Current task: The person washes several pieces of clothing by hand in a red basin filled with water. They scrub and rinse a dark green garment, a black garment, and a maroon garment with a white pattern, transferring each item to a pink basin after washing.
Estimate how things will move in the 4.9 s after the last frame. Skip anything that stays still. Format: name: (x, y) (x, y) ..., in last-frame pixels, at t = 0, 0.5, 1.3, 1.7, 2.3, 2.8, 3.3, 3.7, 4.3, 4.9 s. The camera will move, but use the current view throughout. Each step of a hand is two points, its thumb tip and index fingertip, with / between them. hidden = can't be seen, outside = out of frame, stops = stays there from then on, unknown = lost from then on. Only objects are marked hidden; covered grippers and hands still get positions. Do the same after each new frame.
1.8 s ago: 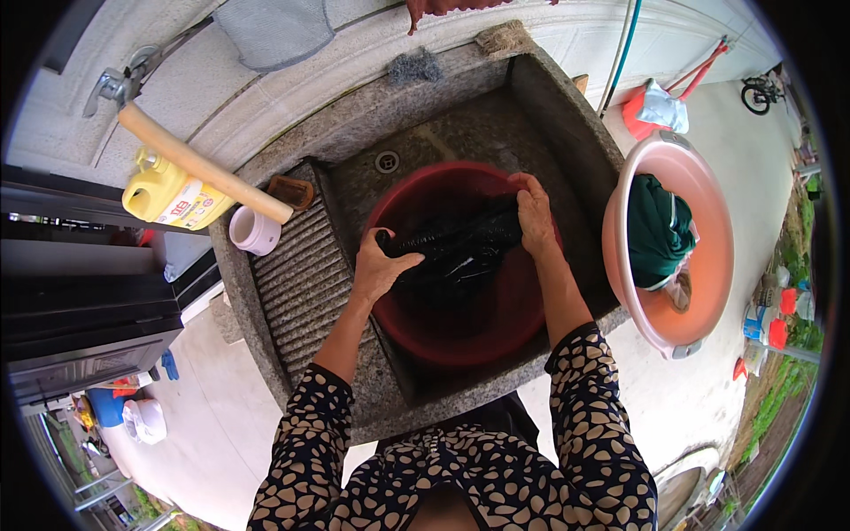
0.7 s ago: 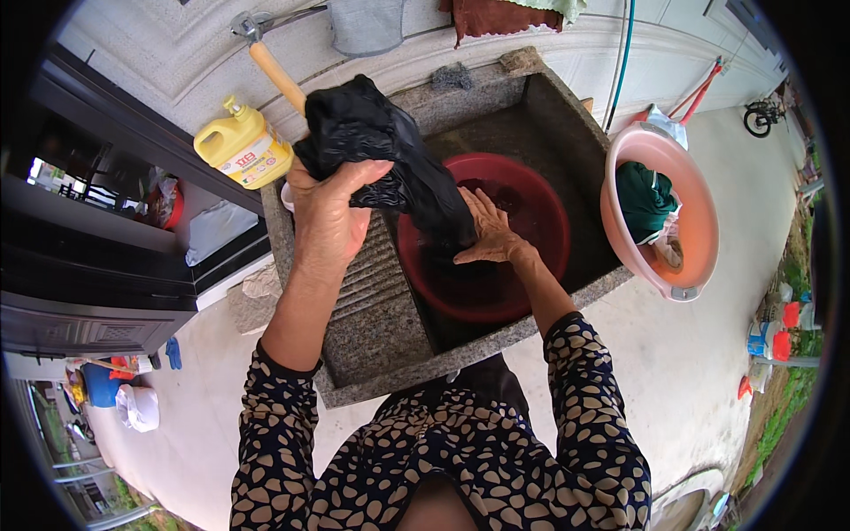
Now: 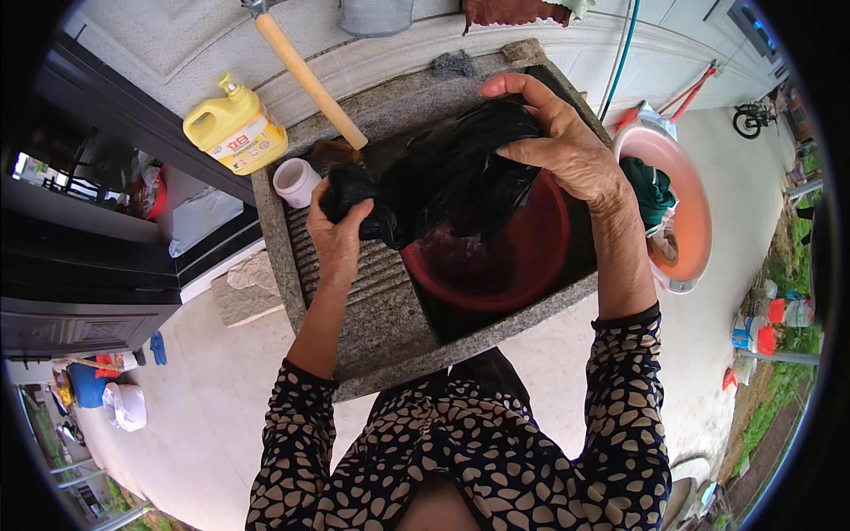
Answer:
black garment: (445, 173) (483, 230) (463, 210) (473, 230) (469, 220) (469, 242) (471, 230) (513, 184) (480, 217) (487, 228)
left hand: (363, 200)/(338, 177) (469, 234)/(463, 211) (463, 223)/(458, 201) (475, 250)/(464, 229) (458, 215)/(454, 211) (469, 264)/(456, 231) (459, 238)/(439, 212) (491, 208)/(481, 190) (459, 228)/(443, 216) (481, 203)/(487, 193)
right hand: (503, 160)/(481, 101) (497, 219)/(503, 202) (478, 211)/(471, 203) (482, 237)/(483, 220) (480, 196)/(479, 193) (473, 245)/(477, 228) (478, 204)/(480, 201) (548, 179)/(527, 162) (508, 217)/(494, 185) (505, 303)/(472, 273)

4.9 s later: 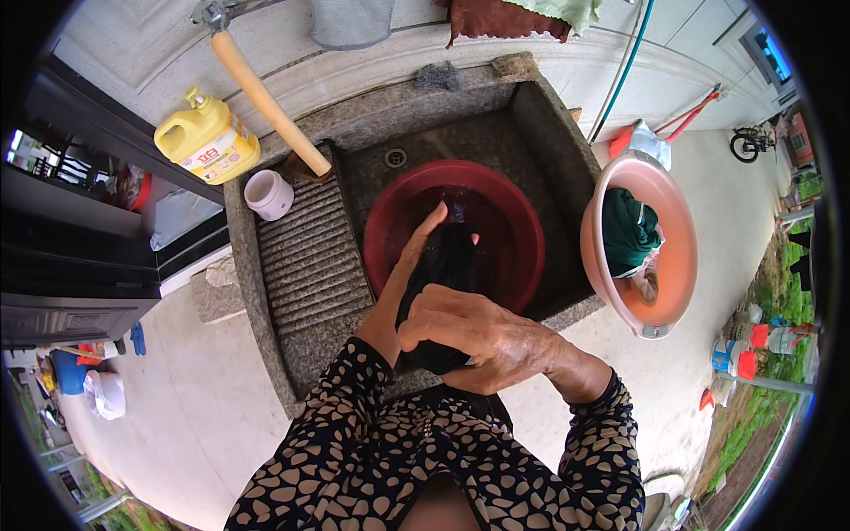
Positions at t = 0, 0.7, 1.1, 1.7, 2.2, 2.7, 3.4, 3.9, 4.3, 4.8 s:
black garment: (445, 272) (467, 244) (462, 247) (459, 243) (434, 232) (446, 250) (455, 253) (434, 251) (453, 232) (427, 215)
left hand: (446, 237)/(456, 224) (427, 248)/(469, 238) (463, 284)/(445, 248) (462, 292)/(434, 227) (410, 255)/(435, 249) (425, 265)/(438, 244) (467, 277)/(447, 240) (409, 249)/(460, 250) (403, 227)/(407, 210) (418, 227)/(422, 189)
right hand: (448, 362)/(409, 339) (492, 224)/(481, 219) (487, 205)/(462, 194) (452, 206)/(443, 205) (501, 188)/(462, 172) (466, 184)/(449, 165) (435, 217)/(437, 202) (417, 241)/(417, 226) (492, 199)/(497, 194) (458, 177)/(456, 177)

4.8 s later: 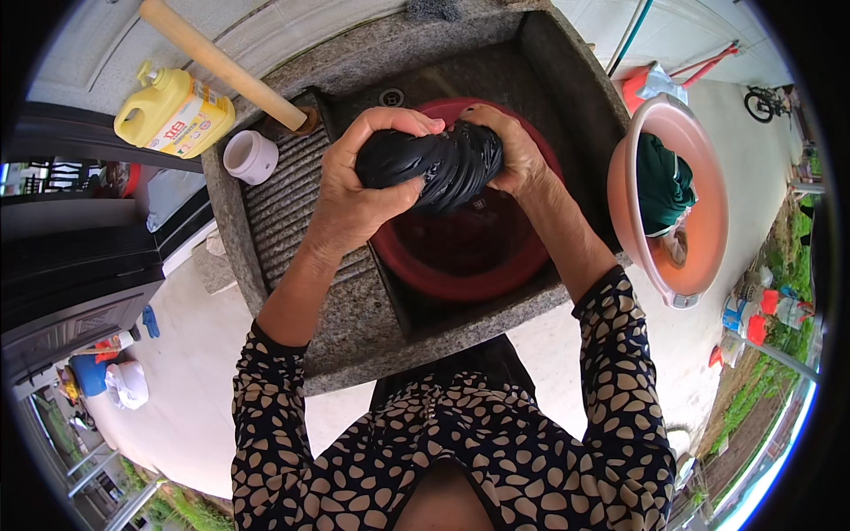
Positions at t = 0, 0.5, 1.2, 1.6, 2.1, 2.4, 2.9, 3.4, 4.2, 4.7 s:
black garment: (432, 165) (459, 164) (484, 198) (485, 206) (486, 214) (478, 212) (450, 205) (448, 214) (424, 223) (426, 304)
left hand: (421, 183)/(422, 134) (502, 264)/(501, 254) (539, 260)/(532, 245) (539, 252)/(536, 240) (540, 310)/(522, 304) (525, 279)/(512, 273) (518, 229)/(514, 238) (522, 231)/(516, 231) (358, 140)/(370, 147) (418, 251)/(410, 205)
right hand: (467, 116)/(464, 117) (440, 116)/(437, 117) (463, 156)/(465, 153) (465, 170)/(466, 168) (470, 169)/(461, 168) (448, 158)/(453, 163) (429, 157)/(434, 157) (429, 165)/(434, 166) (562, 246)/(520, 216) (454, 276)/(456, 236)

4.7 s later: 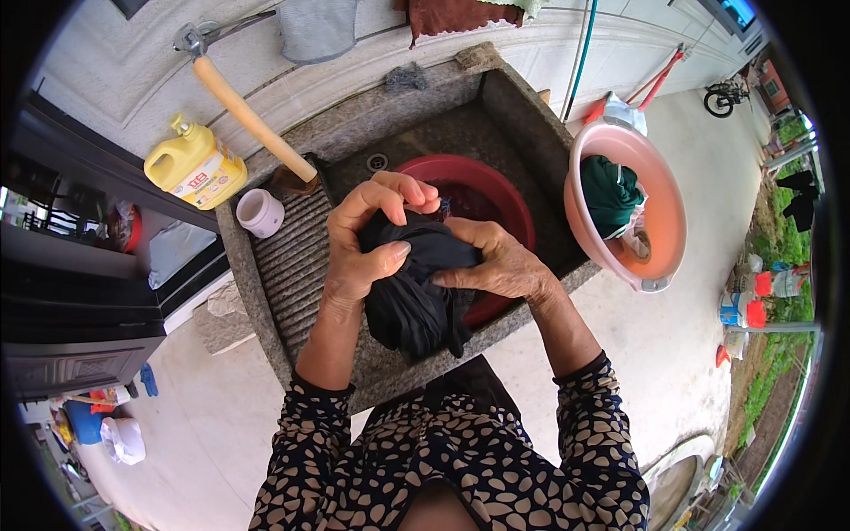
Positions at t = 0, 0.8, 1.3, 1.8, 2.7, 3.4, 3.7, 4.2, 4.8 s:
black garment: (418, 289) (471, 232) (609, 234) (646, 218) (640, 227) stops
maroon garment with white pattern: (458, 206) (458, 206) (458, 206) (458, 206) (458, 206) (435, 235) (419, 258) (428, 232) (437, 254)
left hand: (409, 245)/(401, 212) (415, 243)/(403, 154) (542, 237)/(540, 194) (577, 258)/(592, 229) (425, 262)/(412, 243) (403, 253)/(392, 253) (384, 214)/(406, 218) (414, 219)/(419, 216) (406, 232)/(409, 236)
right hand: (438, 277)/(437, 248) (464, 261)/(518, 182) (658, 232)/(658, 203) (675, 206)/(684, 192) (481, 218)/(478, 202) (448, 232)/(455, 215) (413, 269)/(411, 258) (440, 210)/(448, 210) (445, 230)/(444, 218)

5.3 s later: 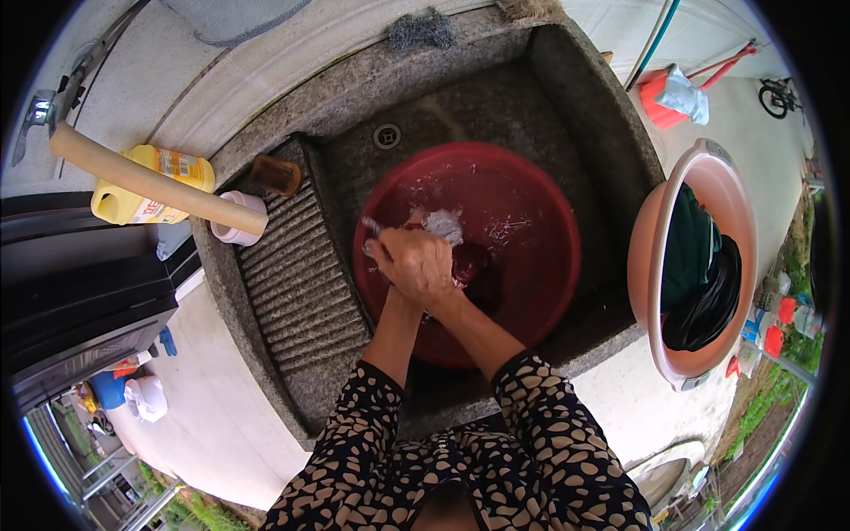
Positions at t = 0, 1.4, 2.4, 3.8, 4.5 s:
left hand: (395, 230)/(423, 220) (402, 243)/(429, 227) (404, 234)/(407, 227) (403, 232)/(422, 225) (407, 243)/(397, 238)
right hand: (377, 244)/(394, 248) (394, 301)/(387, 277) (463, 224)/(468, 208) (391, 249)/(408, 253) (503, 209)/(510, 197)

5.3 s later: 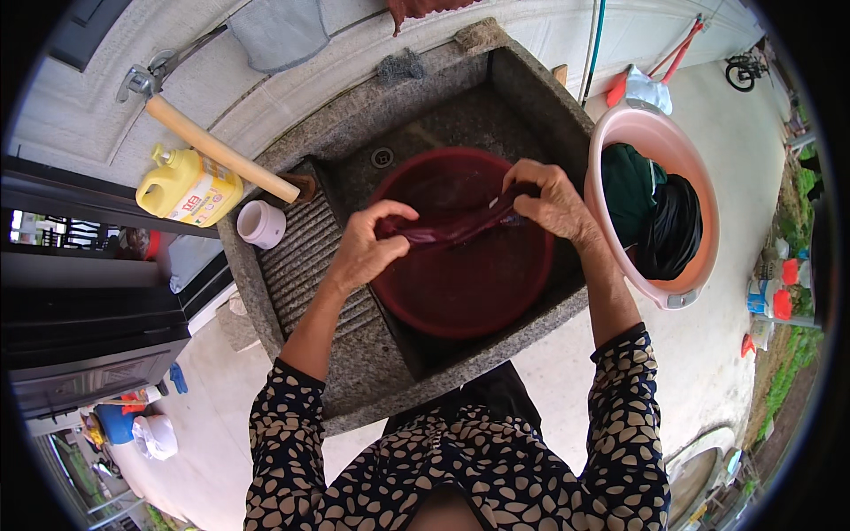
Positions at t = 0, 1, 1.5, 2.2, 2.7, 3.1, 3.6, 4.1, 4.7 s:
maroon garment with white pattern: (454, 227) (457, 261) (449, 252) (454, 257) (451, 258) (469, 260) (443, 258) (450, 259) (464, 252)
left hand: (404, 241)/(412, 217) (436, 246)/(424, 232) (411, 227)/(432, 222) (413, 229)/(418, 236) (398, 230)/(416, 234) (398, 244)/(417, 230) (418, 245)/(431, 242) (409, 240)/(412, 240) (410, 228)/(424, 223)
right hand: (519, 202)/(510, 192) (475, 240)/(480, 219) (408, 249)/(412, 247) (467, 208)/(476, 211) (471, 222)/(473, 219) (396, 240)/(405, 246) (445, 211)/(455, 216) (474, 229)/(477, 214) (402, 214)/(414, 225)

